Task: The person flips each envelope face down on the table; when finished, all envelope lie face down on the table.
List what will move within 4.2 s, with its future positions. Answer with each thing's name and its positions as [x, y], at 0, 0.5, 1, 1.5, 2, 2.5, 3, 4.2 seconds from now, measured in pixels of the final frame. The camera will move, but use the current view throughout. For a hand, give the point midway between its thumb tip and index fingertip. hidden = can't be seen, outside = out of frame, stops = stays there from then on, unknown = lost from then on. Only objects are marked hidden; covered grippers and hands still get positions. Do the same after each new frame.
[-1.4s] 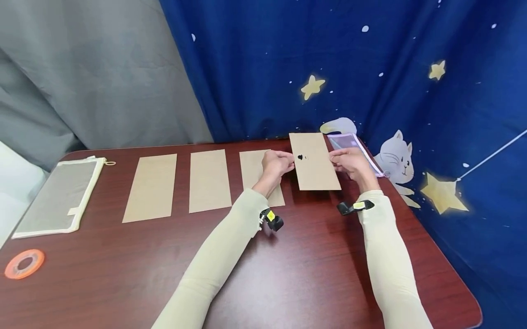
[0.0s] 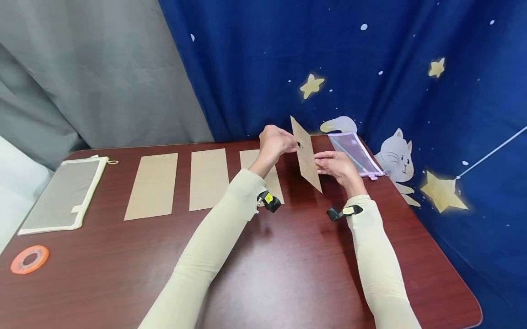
brown paper envelope: [306, 154] [302, 152] [299, 155] [298, 145] [301, 143] [309, 144] [306, 151] [305, 171]
left hand: [290, 142] [293, 140] [300, 137] [280, 144] [277, 141] [281, 139] [281, 146] [279, 166]
right hand: [311, 160] [299, 158] [306, 162] [310, 154] [316, 144] [324, 135] [320, 144] [315, 167]

